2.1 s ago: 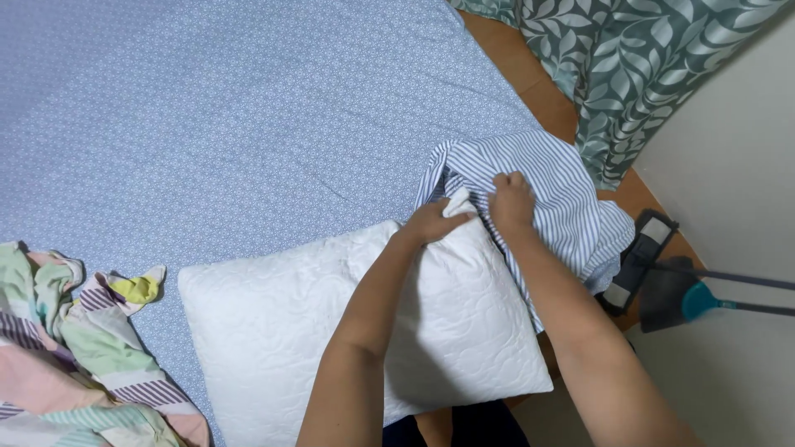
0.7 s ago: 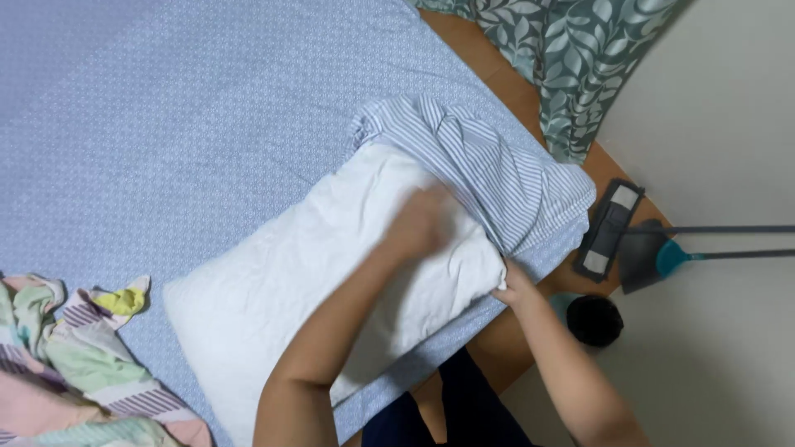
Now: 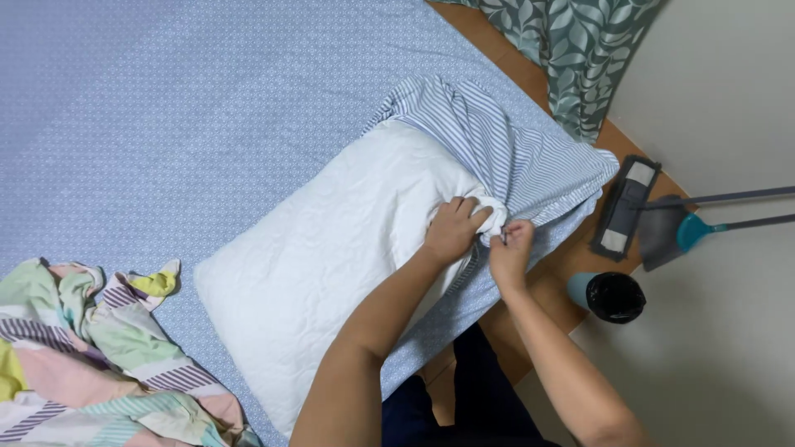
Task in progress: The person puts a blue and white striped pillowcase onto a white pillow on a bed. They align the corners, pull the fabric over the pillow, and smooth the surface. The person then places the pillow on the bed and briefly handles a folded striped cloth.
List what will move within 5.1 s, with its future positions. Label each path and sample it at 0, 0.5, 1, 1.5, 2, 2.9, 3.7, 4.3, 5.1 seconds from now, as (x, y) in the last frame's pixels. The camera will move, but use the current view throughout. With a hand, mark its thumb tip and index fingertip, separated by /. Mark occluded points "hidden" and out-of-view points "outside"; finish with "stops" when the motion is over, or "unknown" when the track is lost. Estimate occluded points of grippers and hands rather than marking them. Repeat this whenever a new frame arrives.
white pillow: (348, 267) (338, 266) (333, 236) (355, 249) (327, 251) (325, 261) (351, 268) (385, 260) (388, 277)
blue and white striped pillowcase: (503, 161) (493, 195) (467, 156) (488, 166) (422, 170) (432, 163) (451, 181) (471, 176) (483, 200)
left hand: (476, 227)/(490, 208) (453, 212)/(455, 209) (361, 141)/(391, 135) (372, 126)/(387, 130) (291, 152)/(313, 154) (372, 201)/(356, 186) (411, 240)/(404, 221) (479, 298)/(487, 289) (394, 178)/(384, 178)
right hand: (495, 235)/(508, 223) (443, 273)/(440, 260) (452, 160)/(456, 153) (446, 142)/(465, 129) (424, 146)/(441, 155) (457, 236)/(450, 235) (454, 247)/(455, 248) (463, 231)/(470, 225) (451, 185)/(459, 154)

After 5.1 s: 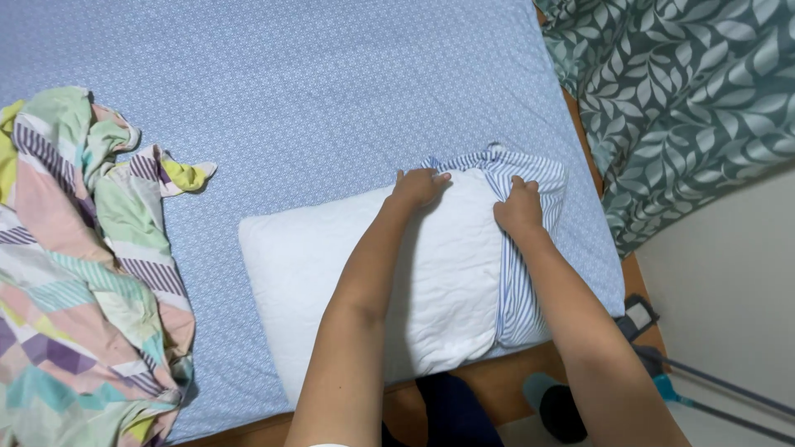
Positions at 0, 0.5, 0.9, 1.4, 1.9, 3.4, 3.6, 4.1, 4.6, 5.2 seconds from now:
white pillow: (410, 273) (386, 294) (399, 284) (402, 263) (412, 262) (421, 373) (381, 351) (254, 311) (278, 339) (278, 339)
blue and white striped pillowcase: (528, 230) (511, 248) (511, 225) (515, 217) (532, 210) (542, 291) (496, 221) (288, 183) (302, 185) (324, 215)
left hand: (449, 177)/(434, 172) (476, 230)/(477, 217) (460, 212)/(458, 203) (458, 195)/(450, 168) (445, 343)/(433, 283) (400, 314)/(415, 305) (341, 290)/(365, 283) (227, 280)/(227, 259) (241, 277)/(243, 257) (301, 297)/(299, 283)
right hand: (501, 204)/(519, 176) (465, 185)/(470, 183) (457, 200)/(464, 196) (514, 309)/(512, 305) (509, 269)/(498, 269) (459, 366)/(472, 337) (405, 351)/(423, 317) (250, 335)/(260, 301) (407, 229)/(391, 234) (425, 238)/(405, 226)

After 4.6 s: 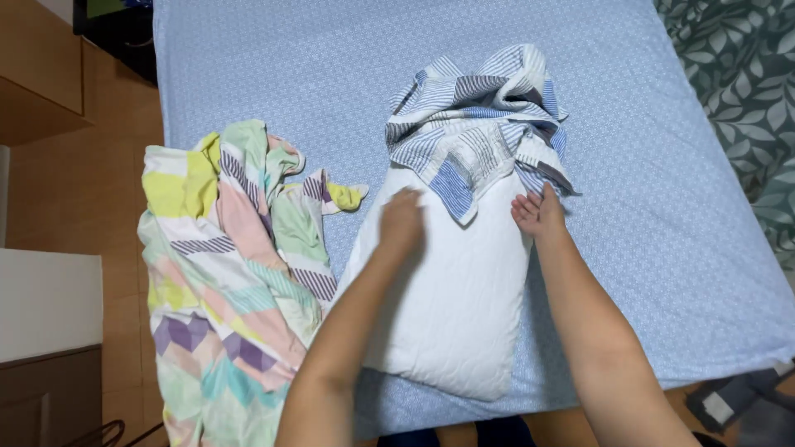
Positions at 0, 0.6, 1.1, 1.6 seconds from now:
white pillow: (450, 242) (450, 242) (450, 242) (505, 264)
blue and white striped pillowcase: (478, 124) (496, 150) (492, 161) (491, 135)
left hand: (418, 211)/(419, 194) (468, 230)/(458, 223) (526, 245)/(547, 214) (475, 155)/(481, 166)
right hand: (548, 180)/(527, 189) (570, 185)/(545, 178) (534, 246)/(529, 237) (522, 237)/(522, 232)

